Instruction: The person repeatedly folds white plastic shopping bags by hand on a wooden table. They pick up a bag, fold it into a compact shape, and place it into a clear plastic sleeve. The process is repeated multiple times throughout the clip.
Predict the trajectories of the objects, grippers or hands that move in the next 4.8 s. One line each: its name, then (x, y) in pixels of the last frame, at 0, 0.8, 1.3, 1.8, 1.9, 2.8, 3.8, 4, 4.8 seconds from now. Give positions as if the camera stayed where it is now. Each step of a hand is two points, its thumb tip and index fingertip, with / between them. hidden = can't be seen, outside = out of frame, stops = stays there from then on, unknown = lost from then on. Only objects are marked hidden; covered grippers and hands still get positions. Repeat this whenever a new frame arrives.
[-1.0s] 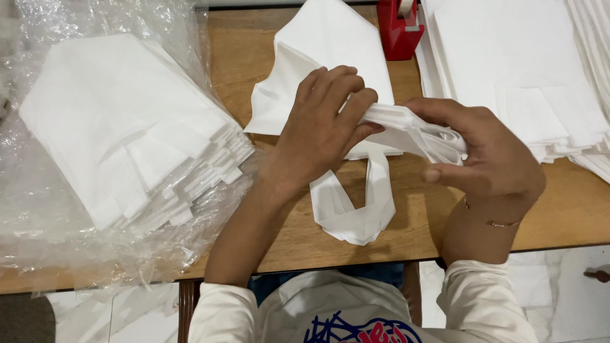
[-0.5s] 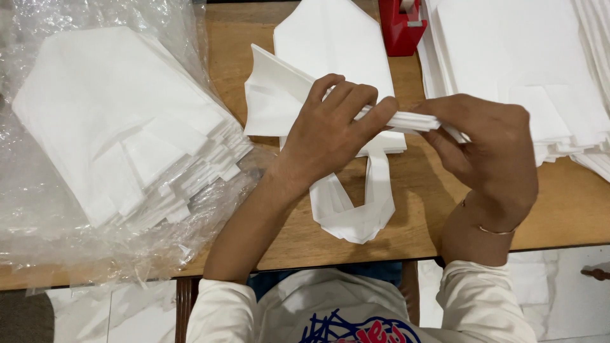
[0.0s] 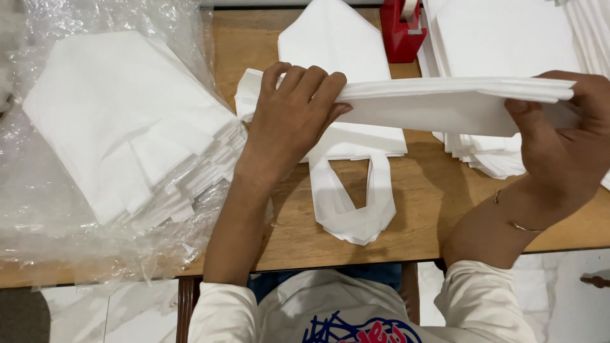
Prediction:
bunch of folded white bags: (405, 100) (378, 105) (329, 106) (315, 169) (308, 173) (226, 210) (226, 208) (226, 207) (230, 211)
clear plastic sleeve: (135, 135) (135, 135) (135, 135) (135, 135) (135, 135) (140, 163) (157, 146) (165, 146) (168, 142)
left hand: (350, 96)/(335, 86) (308, 83)/(339, 83) (282, 78)/(310, 85) (189, 209)/(207, 194) (155, 215)/(174, 207) (122, 190)/(145, 202) (198, 216)/(143, 199) (178, 225)/(130, 209) (224, 258)/(199, 235)
right hand: (513, 92)/(540, 87) (415, 93)/(430, 99) (365, 120)/(358, 95) (335, 159)/(329, 127) (333, 173)/(327, 139) (215, 191)/(215, 195) (243, 152)/(200, 141) (241, 154)/(225, 120) (269, 159)/(254, 131)

